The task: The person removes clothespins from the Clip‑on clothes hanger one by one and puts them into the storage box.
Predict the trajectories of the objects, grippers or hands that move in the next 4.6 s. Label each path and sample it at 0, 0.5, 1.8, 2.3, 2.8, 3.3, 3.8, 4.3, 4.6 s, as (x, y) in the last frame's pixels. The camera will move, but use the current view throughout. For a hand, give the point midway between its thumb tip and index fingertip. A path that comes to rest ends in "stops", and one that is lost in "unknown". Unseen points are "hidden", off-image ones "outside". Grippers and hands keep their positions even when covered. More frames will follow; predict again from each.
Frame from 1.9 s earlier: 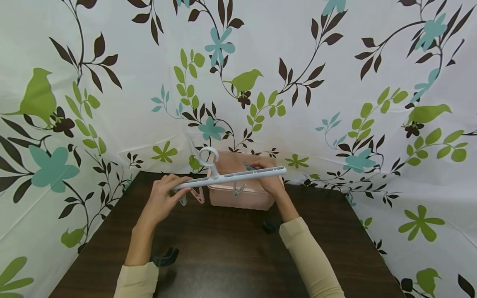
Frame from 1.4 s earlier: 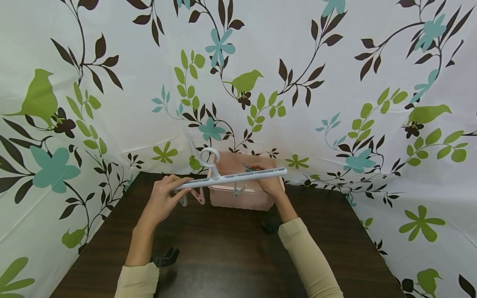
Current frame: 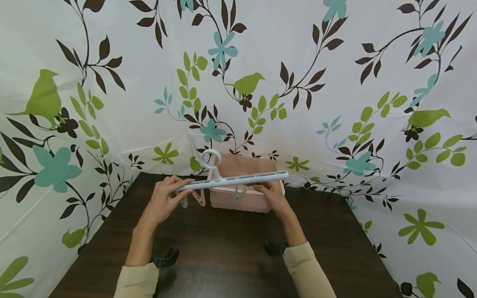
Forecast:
right hand: (249, 182) (241, 190) (238, 198) (239, 198) (242, 195) (243, 193) (244, 191) stops

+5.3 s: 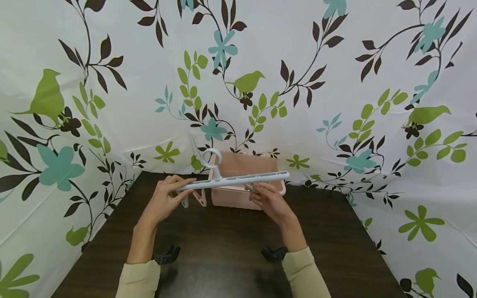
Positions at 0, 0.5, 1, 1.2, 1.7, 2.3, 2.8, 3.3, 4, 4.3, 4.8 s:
pale green clothespin: (250, 188) (250, 188) (251, 188) (252, 186) (253, 168) (262, 165) (254, 165) (250, 168) hidden hidden hidden
right hand: (250, 189) (248, 188) (249, 189) (251, 187) (257, 177) (261, 164) (254, 166) (249, 168) (249, 168) (249, 168) (257, 165)

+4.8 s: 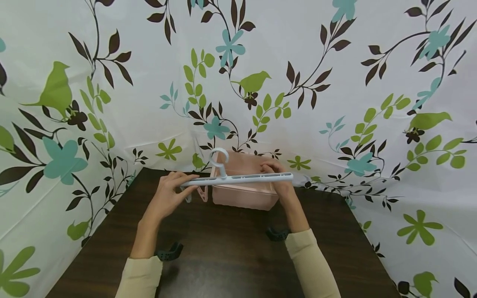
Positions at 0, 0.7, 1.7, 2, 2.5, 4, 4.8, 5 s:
light blue clip-on clothes hanger: (227, 180) (228, 180) (233, 188) (236, 190) (243, 192) (261, 178) stops
pale green clothespin: (189, 198) (187, 197) (194, 200) (197, 202) (204, 200) (222, 177) stops
left hand: (193, 185) (193, 185) (199, 188) (202, 189) (210, 188) (200, 154) (209, 154) (211, 158)
right hand: (260, 164) (289, 158) (259, 196) (261, 199) (267, 203) (286, 196) stops

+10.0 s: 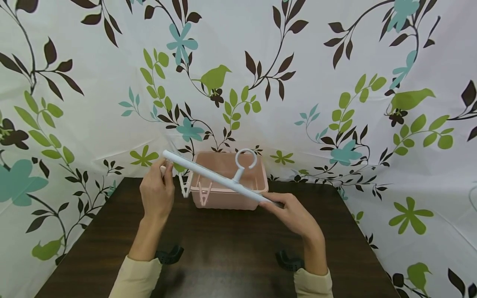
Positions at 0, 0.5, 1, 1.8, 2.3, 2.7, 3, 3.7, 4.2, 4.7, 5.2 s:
light blue clip-on clothes hanger: (231, 184) (231, 183) (235, 181) (241, 178) (242, 176) (244, 176) (246, 176) stops
cream clothespin: (163, 169) (162, 169) (162, 169) (179, 169) (187, 168) (194, 170) (198, 175) hidden hidden hidden hidden
pale green clothespin: (186, 185) (188, 185) (193, 181) (199, 176) (203, 175) (204, 174) (205, 175) (209, 174) stops
left hand: (164, 164) (163, 164) (163, 164) (178, 167) (184, 170) (191, 173) (196, 177) (208, 176) stops
right hand: (258, 201) (257, 200) (261, 198) (266, 196) (269, 196) (270, 196) (272, 195) stops

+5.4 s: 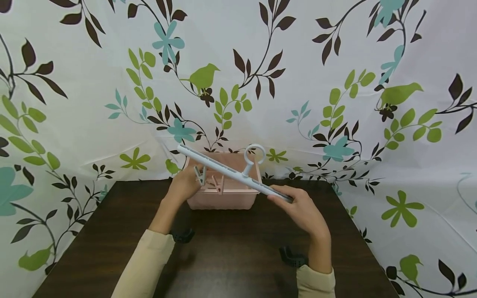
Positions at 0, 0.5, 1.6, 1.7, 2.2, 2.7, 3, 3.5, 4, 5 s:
pale green clothespin: (200, 175) (201, 171) (203, 169) (203, 169) (201, 170) (199, 169) (198, 168) (195, 168) stops
left hand: (201, 176) (199, 163) (206, 165) (206, 165) (206, 167) (204, 169) (203, 169) (200, 171) stops

